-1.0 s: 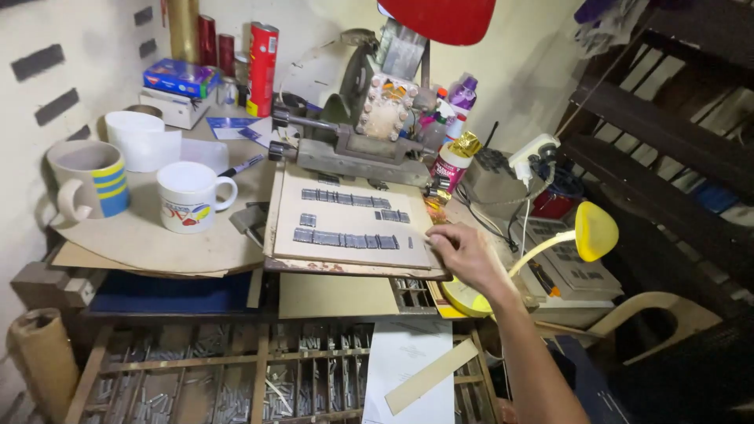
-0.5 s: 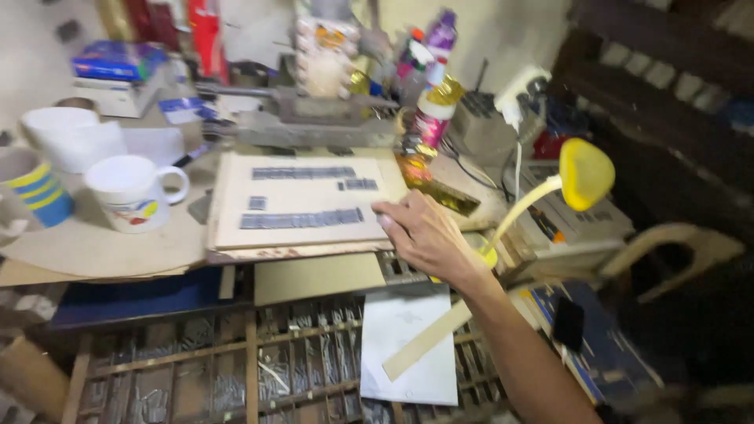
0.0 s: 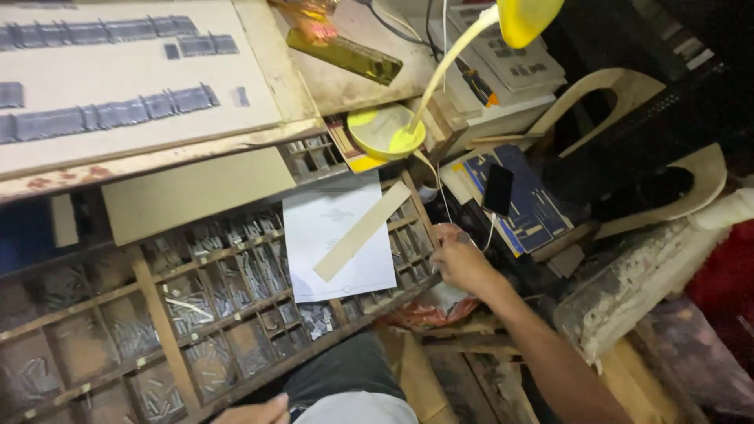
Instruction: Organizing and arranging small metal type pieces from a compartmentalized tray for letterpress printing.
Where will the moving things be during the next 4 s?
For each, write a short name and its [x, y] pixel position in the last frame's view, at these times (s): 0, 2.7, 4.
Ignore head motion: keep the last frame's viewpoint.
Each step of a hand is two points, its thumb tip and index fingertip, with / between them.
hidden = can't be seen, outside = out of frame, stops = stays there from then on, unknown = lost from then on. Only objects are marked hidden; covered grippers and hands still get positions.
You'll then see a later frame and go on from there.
cardboard sheet with rows of metal type: [115, 77] [115, 77] [157, 65]
left hand: [282, 410]/[285, 399] outside [2, 174]/outside

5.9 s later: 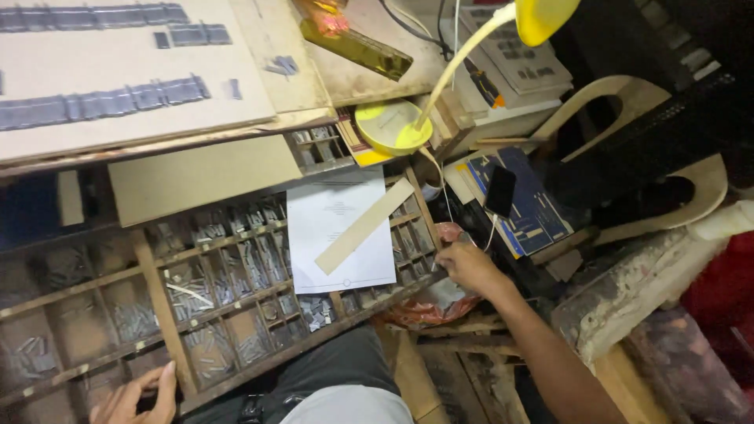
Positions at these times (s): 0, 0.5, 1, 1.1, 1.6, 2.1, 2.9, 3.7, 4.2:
right hand: [450, 265]/[437, 266] [444, 279]/[418, 263] [442, 271]/[424, 267] [432, 269]/[427, 270] [429, 260]/[424, 261] [441, 278]/[421, 270] [443, 273]/[415, 259] [444, 277]/[422, 268] [437, 272]/[422, 270]

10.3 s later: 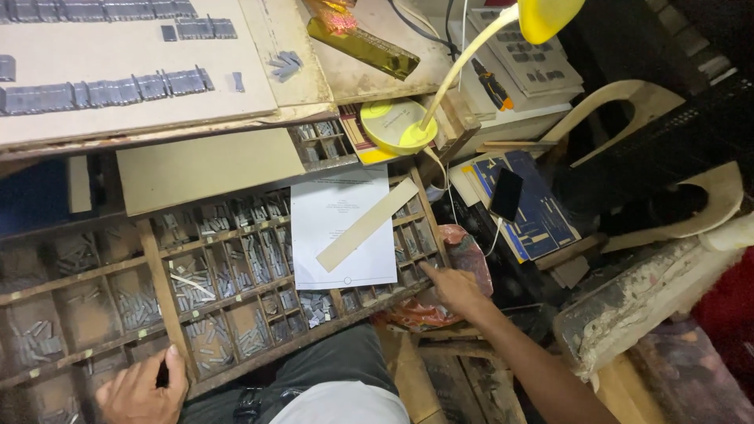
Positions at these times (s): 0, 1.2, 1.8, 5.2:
right hand: [444, 288]/[422, 262] [440, 286]/[420, 271] [425, 272]/[436, 275] [319, 25]/[316, 21]

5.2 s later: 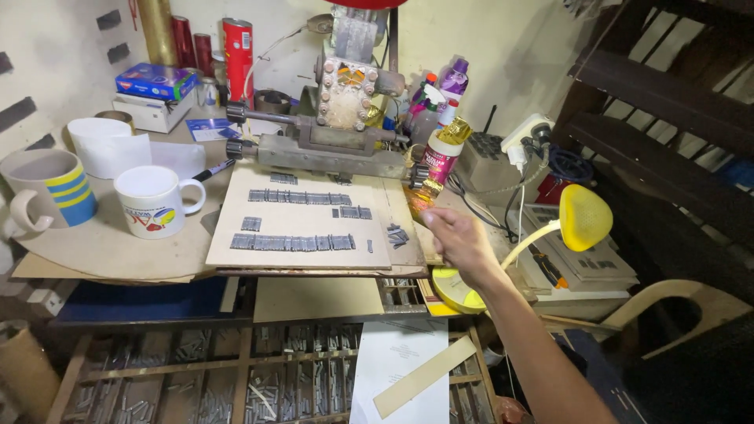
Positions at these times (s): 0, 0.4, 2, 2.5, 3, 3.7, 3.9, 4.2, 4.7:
right hand: [428, 219]/[424, 215] [496, 364]/[497, 375] outside outside outside outside outside outside outside

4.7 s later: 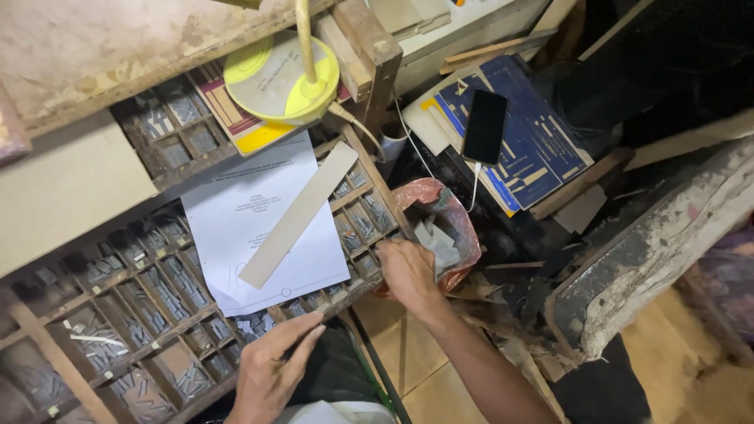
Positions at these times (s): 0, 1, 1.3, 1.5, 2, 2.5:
left hand: [320, 336]/[322, 316] [307, 338]/[311, 315] [309, 338]/[311, 314] [318, 337]/[324, 316] [345, 362]/[367, 332] [332, 335]/[327, 309]
right hand: [386, 250]/[385, 266] [390, 250]/[384, 260] [398, 248]/[397, 253] [396, 269]/[396, 268] [366, 337]/[353, 309] [384, 260]/[382, 264]

